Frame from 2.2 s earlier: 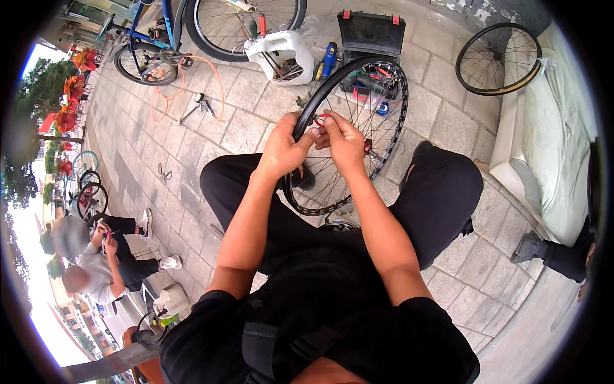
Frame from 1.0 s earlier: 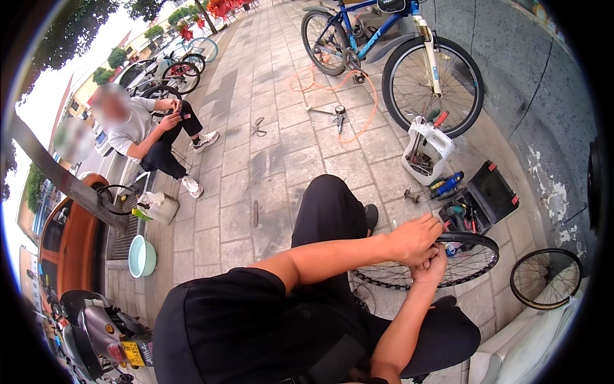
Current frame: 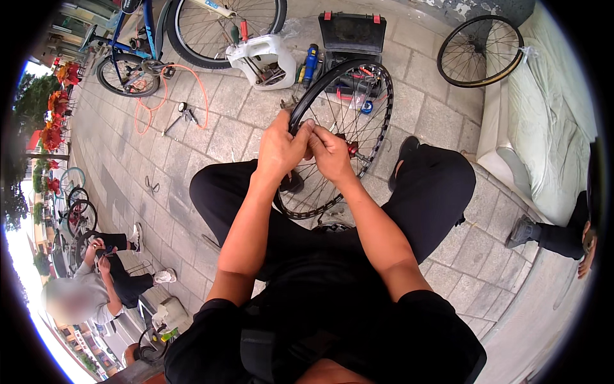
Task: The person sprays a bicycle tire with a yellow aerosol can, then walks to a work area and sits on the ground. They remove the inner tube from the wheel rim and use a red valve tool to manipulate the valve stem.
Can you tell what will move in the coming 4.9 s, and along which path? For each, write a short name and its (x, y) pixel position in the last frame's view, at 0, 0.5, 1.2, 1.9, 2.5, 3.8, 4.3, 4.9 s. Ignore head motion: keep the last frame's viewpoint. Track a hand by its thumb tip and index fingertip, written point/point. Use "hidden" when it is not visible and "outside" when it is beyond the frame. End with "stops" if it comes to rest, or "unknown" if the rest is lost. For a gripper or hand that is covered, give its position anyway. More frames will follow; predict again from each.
left hand: (309, 123)/(296, 126) (313, 123)/(298, 107) (306, 129)/(291, 112) (311, 127)/(297, 116) (310, 116)/(300, 102) (312, 117)/(301, 115) (309, 132)/(312, 102) (309, 113)/(297, 116)
right hand: (307, 135)/(304, 126) (314, 135)/(317, 134) (314, 122)/(311, 121) (318, 122)/(317, 115) (314, 123)/(306, 118) (312, 130)/(307, 118) (311, 124)/(302, 128) (309, 134)/(306, 116)

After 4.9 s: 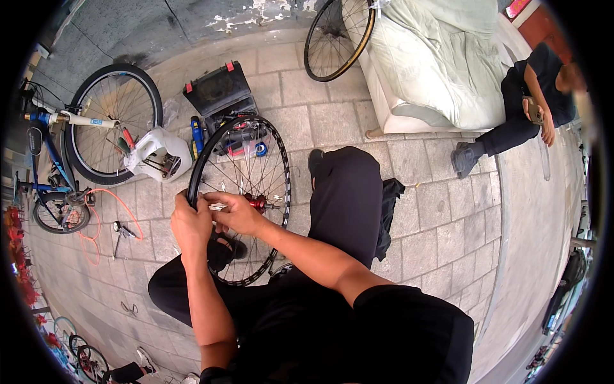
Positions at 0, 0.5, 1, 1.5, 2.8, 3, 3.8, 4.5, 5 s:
small red valve tool: hidden hidden (217, 217) (215, 200) hidden hidden hidden hidden hidden
left hand: (200, 195)/(193, 201) (210, 199)/(200, 202) (210, 207)/(195, 196) (205, 206)/(193, 193) (221, 203)/(206, 192) (222, 204)/(207, 192) (228, 199)/(211, 199) (219, 195)/(210, 198) (219, 196)/(212, 202)
right hand: (211, 210)/(202, 196) (213, 197)/(206, 203) (218, 208)/(216, 209) (220, 194)/(218, 194) (225, 187)/(220, 190) (226, 187)/(225, 192) (228, 185)/(228, 195) (229, 194)/(221, 189) (224, 192)/(228, 206)

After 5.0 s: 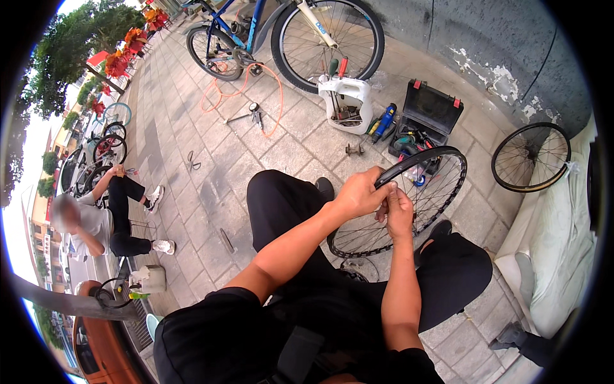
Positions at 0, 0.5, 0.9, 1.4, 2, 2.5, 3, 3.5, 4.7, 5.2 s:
small red valve tool: hidden hidden (379, 195) (386, 178) (388, 183) (396, 185) hidden hidden hidden hidden
left hand: (391, 186)/(379, 183) (384, 177)/(389, 158) (378, 179)/(386, 157) (376, 180)/(385, 158) (386, 178)/(386, 159) (390, 184)/(388, 165) (391, 188)/(392, 168) (391, 195)/(394, 170) (398, 187)/(395, 169) (391, 191)/(389, 172)
right hand: (392, 186)/(381, 197) (379, 184)/(372, 185) (386, 188)/(380, 189) (393, 179)/(389, 176) (392, 184)/(390, 175) (396, 185)/(393, 175) (398, 185)/(393, 176) (399, 182)/(391, 183) (404, 186)/(396, 178) (395, 185)/(386, 184)

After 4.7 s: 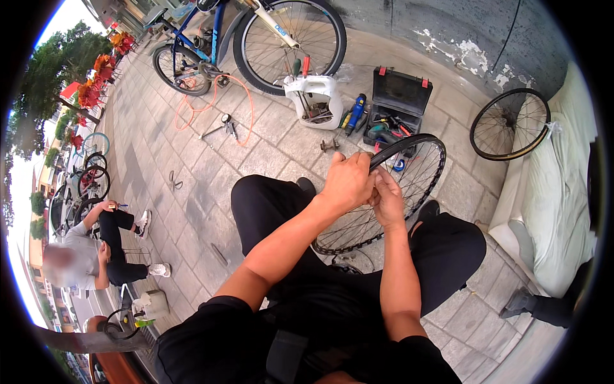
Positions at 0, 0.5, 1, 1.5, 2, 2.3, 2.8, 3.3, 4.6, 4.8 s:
left hand: (373, 175)/(367, 158) (366, 181)/(361, 162) (366, 171)/(354, 162) (365, 182)/(357, 172) (359, 162)/(351, 156) (337, 152)/(343, 165) (337, 149)/(350, 158) (339, 148)/(352, 158) (360, 166)/(354, 167) (357, 163)/(348, 168)
right hand: (380, 174)/(371, 167) (371, 174)/(362, 175) (360, 182)/(361, 171) (365, 178)/(357, 175) (349, 183)/(345, 185) (356, 176)/(352, 175) (358, 175)/(354, 170) (354, 178)/(352, 168) (354, 172)/(348, 172) (356, 175)/(346, 176)

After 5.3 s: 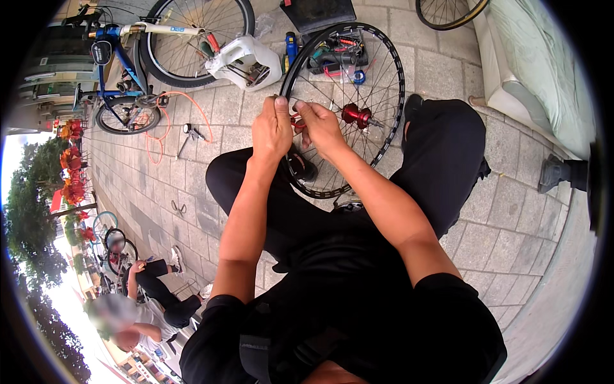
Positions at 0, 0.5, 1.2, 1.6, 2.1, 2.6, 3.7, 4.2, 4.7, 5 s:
small red valve tool: (297, 123) (300, 120) (304, 116) (307, 120) (302, 131) (298, 133) (304, 134) (309, 129) (309, 118) (309, 111)
left hand: (287, 99)/(282, 109) (300, 119)/(283, 105) (302, 148)/(286, 105) (291, 145)/(278, 102) (293, 144)/(277, 101) (292, 146)/(274, 105) (298, 142)/(285, 100) (302, 125)/(281, 98) (306, 124)/(281, 93) (304, 117)/(288, 94)
right hand: (299, 105)/(293, 112) (307, 112)/(301, 119) (310, 118)/(307, 114) (309, 127)/(312, 122) (311, 131)/(308, 123) (307, 135)/(303, 128) (301, 124)/(297, 122) (308, 120)/(299, 120) (305, 127)/(298, 124) (305, 118)/(299, 124)

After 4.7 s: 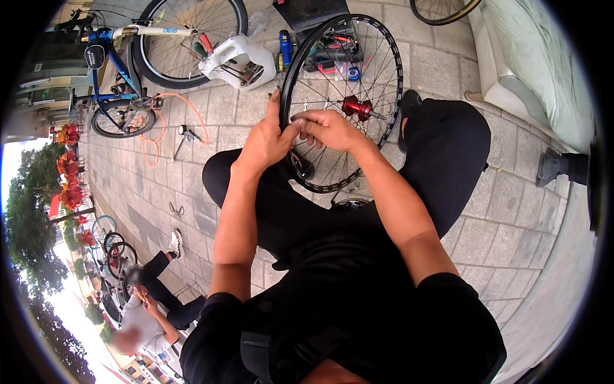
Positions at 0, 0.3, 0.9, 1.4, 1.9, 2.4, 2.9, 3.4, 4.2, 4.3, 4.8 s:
black bicycle wheel with red hub: (342, 102) (343, 102) (344, 101) (339, 106) (350, 102) (361, 106) (364, 109) (365, 110) (362, 110) (362, 110) (358, 101)
small red valve tool: (305, 117) (305, 109) (305, 95) (299, 92) (310, 90) (313, 102) (316, 106) (318, 111) (309, 115) (310, 117) (306, 109)
left hand: (301, 122)/(275, 92) (299, 115)/(283, 93) (279, 98)/(282, 91) (291, 102)/(287, 92) (308, 94)/(295, 93) (312, 106)/(300, 97) (311, 111)/(299, 102) (310, 113)/(297, 99) (310, 112)/(296, 103) (310, 113)/(296, 105) (306, 113)/(293, 107)
right hand: (301, 126)/(294, 123) (300, 116)/(294, 122) (314, 93)/(306, 93) (307, 91)/(299, 89) (315, 93)/(307, 86) (320, 98)/(311, 99) (322, 100)/(314, 108) (316, 100)/(310, 109) (315, 103)/(306, 108) (315, 105)/(305, 108) (311, 111)/(300, 109)

